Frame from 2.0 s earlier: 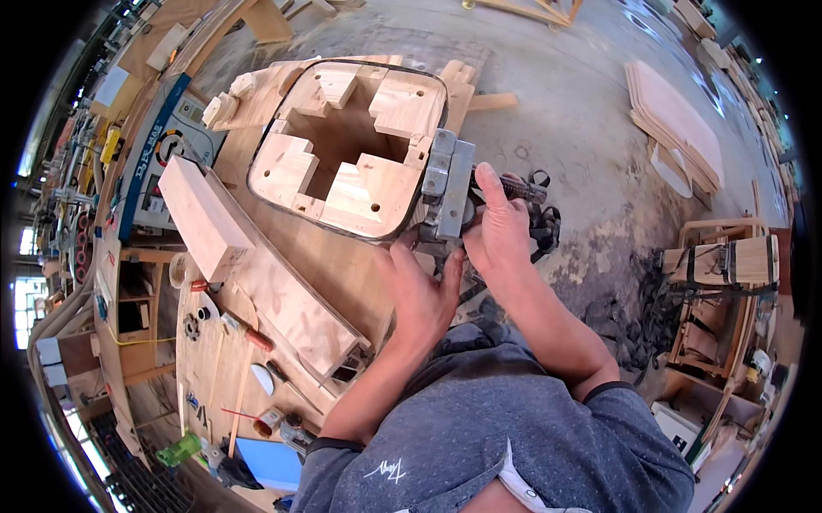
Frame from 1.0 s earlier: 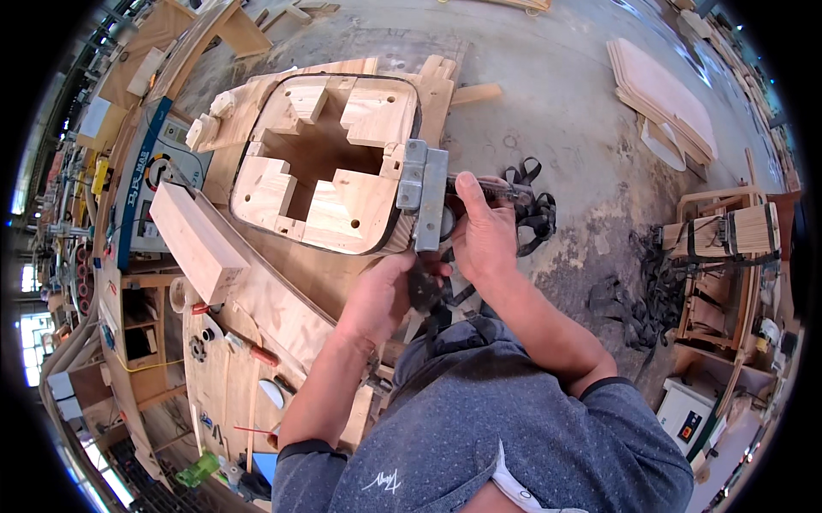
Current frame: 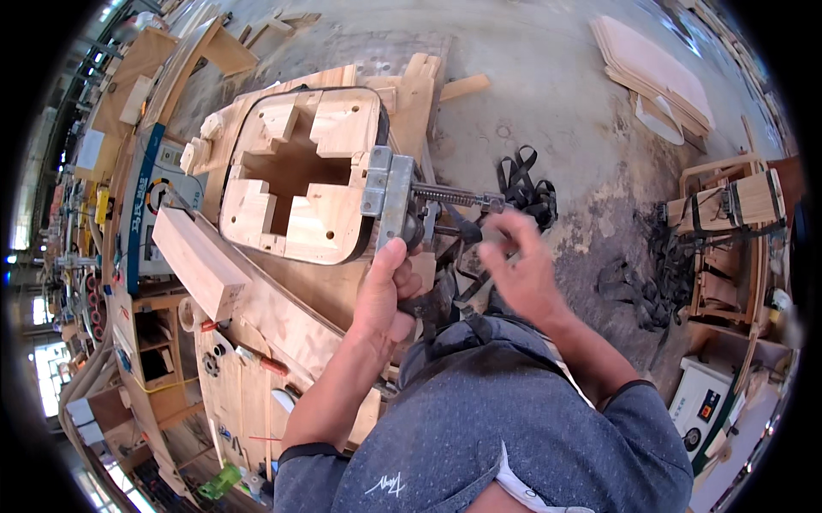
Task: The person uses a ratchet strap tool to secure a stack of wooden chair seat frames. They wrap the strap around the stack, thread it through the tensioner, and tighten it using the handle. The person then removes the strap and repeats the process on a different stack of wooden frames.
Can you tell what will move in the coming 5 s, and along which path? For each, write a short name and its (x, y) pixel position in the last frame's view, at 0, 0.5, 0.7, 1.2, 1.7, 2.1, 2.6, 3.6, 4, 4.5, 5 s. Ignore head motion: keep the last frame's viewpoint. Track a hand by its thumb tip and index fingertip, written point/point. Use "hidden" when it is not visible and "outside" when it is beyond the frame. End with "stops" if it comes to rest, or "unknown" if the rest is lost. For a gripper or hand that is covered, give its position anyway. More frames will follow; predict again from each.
band clamp with metal crank: (393, 198) (395, 199) (408, 189) (417, 189) (390, 194) (384, 195) (422, 193) (446, 197) (452, 200) (463, 201) (465, 203)
left hand: (396, 235)/(419, 249) (401, 239)/(415, 251) (411, 232)/(428, 246) (413, 231)/(428, 244) (390, 232)/(410, 246) (384, 231)/(401, 241) (422, 234)/(421, 258) (295, 266)/(290, 235) (293, 265)/(291, 239) (294, 266)/(277, 219) (300, 272)/(279, 225)
right hand: (483, 244)/(500, 206) (516, 177)/(518, 168) (499, 214)/(492, 203) (495, 183)/(494, 182) (494, 123)/(490, 127) (469, 220)/(471, 199) (503, 188)/(489, 195) (489, 234)/(491, 186) (493, 232)/(495, 186) (495, 239)/(504, 187) (494, 239)/(502, 192)

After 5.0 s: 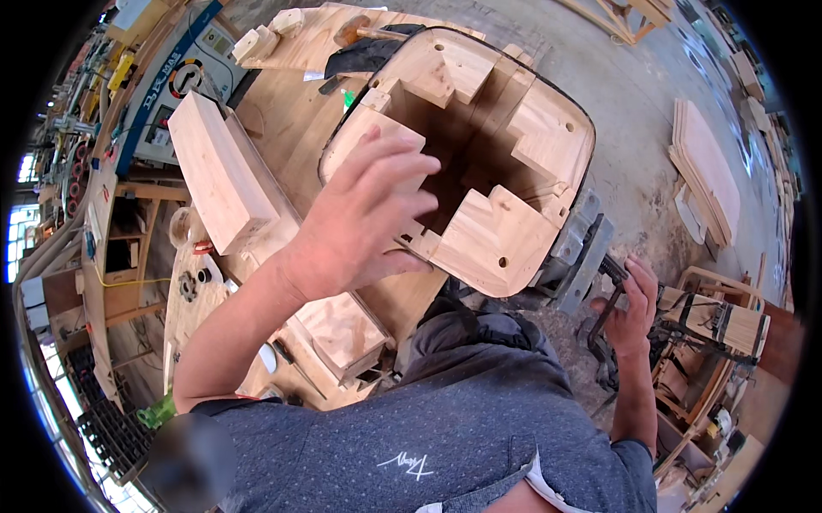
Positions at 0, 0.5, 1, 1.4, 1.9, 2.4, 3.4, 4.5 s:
band clamp with metal crank: (584, 259) (576, 258) (571, 257) (562, 253) (560, 255) (558, 249) (565, 246) (555, 245)
left hand: (414, 272)/(424, 210) (409, 192)/(381, 138) (379, 101)/(344, 97) (374, 101)/(341, 93) (376, 99)/(343, 99) (373, 96)/(343, 97) (555, 270)/(517, 215) (619, 280)/(631, 252)
right hand: (591, 301)/(627, 273) (590, 299)/(625, 275) (590, 298)/(623, 274) (587, 296)/(619, 274) (582, 309)/(614, 285) (637, 242)/(614, 263) (599, 281)/(621, 254) (565, 332)/(608, 290)

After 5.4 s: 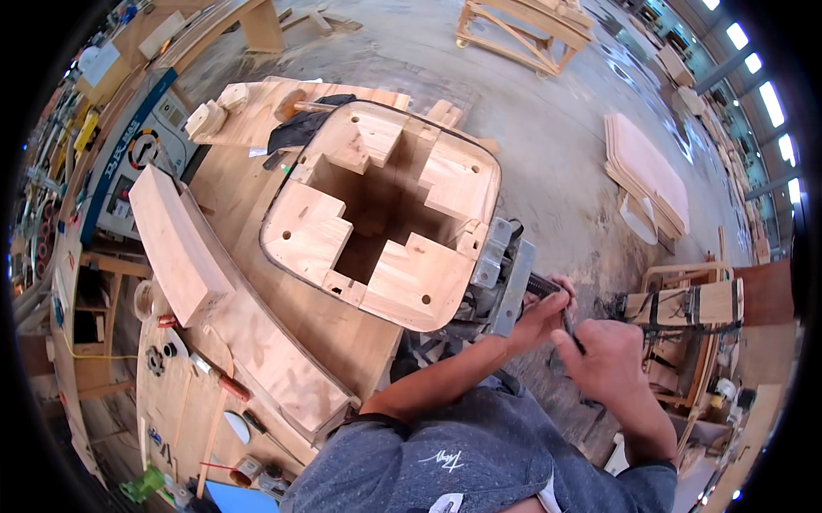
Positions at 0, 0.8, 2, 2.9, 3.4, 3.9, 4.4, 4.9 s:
band clamp with metal crank: (511, 285) (487, 281) (507, 287) (471, 293) (478, 292) (487, 292) (486, 298) (487, 289)
left hand: (562, 296)/(568, 294) (568, 316)/(567, 294) (551, 273)/(540, 261) (512, 336)/(529, 330) (559, 324)/(543, 319) (611, 291)/(592, 285) (595, 237)/(585, 251) (545, 313)/(523, 313)
right hand: (559, 334)/(586, 345) (556, 239)/(564, 241) (528, 287)/(526, 246) (504, 251)/(481, 252) (487, 280)/(473, 288) (479, 299)/(482, 312) (496, 327)/(497, 330) (590, 265)/(572, 250)

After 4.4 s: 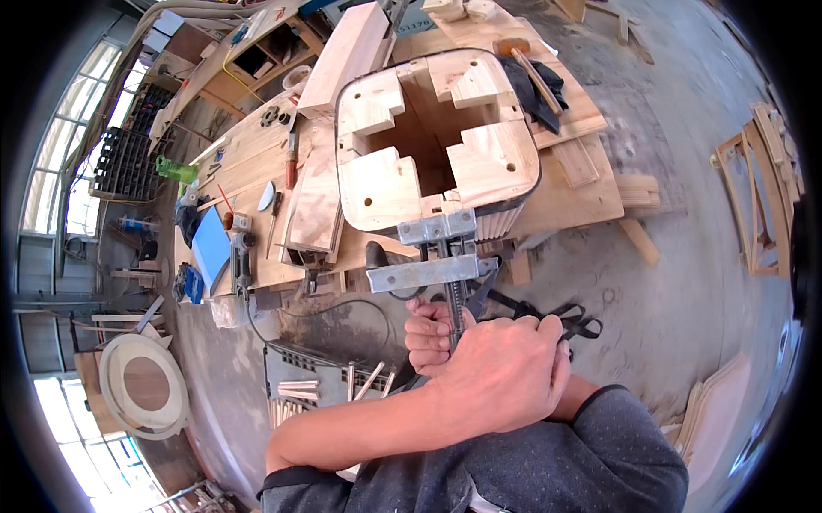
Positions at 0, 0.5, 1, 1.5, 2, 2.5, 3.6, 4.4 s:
band clamp with metal crank: (426, 268) (419, 265) (426, 269) (428, 273) (426, 263) (449, 266) (431, 258) (432, 260)
left hand: (559, 354)/(535, 348) (461, 350)/(458, 333) (479, 342)/(473, 360) (473, 352)/(462, 363) (470, 332)/(491, 316) (525, 317)/(546, 299) (451, 310)/(443, 331) (437, 320)/(425, 342)
right hand: (424, 308)/(416, 305) (498, 345)/(509, 318) (518, 324)/(525, 330) (479, 311)/(467, 317) (484, 313)/(489, 281) (463, 299)/(485, 289) (506, 266)/(503, 259) (504, 268)/(493, 252)

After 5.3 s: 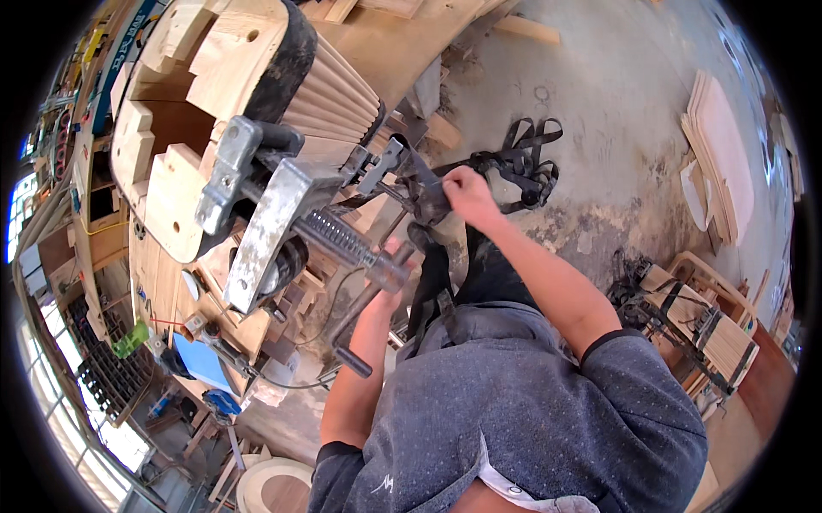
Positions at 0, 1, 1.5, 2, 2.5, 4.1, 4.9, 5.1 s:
band clamp with metal crank: (383, 167) (375, 179) (376, 177) (375, 182) (366, 200) (384, 182) (372, 193) (368, 197)
left hand: (390, 240)/(397, 246) (425, 198)/(429, 211) (397, 204)/(414, 205) (411, 218)/(410, 217) (418, 218)/(417, 219) (408, 232)/(401, 230) (315, 270)/(342, 253) (332, 323)/(395, 288)
right hand: (444, 182)/(444, 185) (396, 212)/(391, 216) (400, 218)/(410, 208) (423, 181)/(431, 192) (409, 199)/(407, 205) (404, 190)/(397, 197) (452, 136)/(442, 116) (375, 177)/(364, 146)

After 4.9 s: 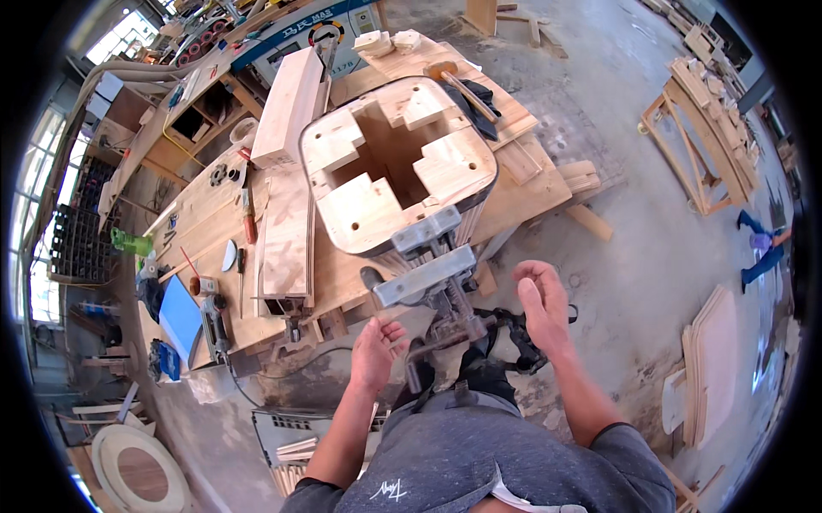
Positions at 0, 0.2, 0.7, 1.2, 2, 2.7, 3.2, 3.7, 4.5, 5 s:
hollow fluted wooden column: (398, 164) (398, 164) (398, 164) (398, 164) (402, 198) (409, 207) (400, 192) (407, 183) (410, 173) (401, 165)
band clamp with metal crank: (428, 273) (427, 271) (431, 274) (418, 286) stops
left hand: (370, 319)/(392, 320) (399, 350)/(444, 354) (448, 338)/(470, 359) (393, 332)/(420, 336) (366, 294)/(370, 298) (391, 270)/(374, 255) (375, 233)/(354, 208) (327, 153)/(324, 128) (326, 176)/(319, 143) (329, 212)/(323, 163)
right hand: (522, 282)/(520, 269) (485, 281)/(482, 262) (494, 251)/(478, 262) (494, 192)/(485, 196) (403, 175)/(429, 180) (396, 177)/(426, 184) (390, 195)/(411, 195) (378, 200)/(396, 196) (370, 193)/(401, 200) (366, 193)/(395, 199)

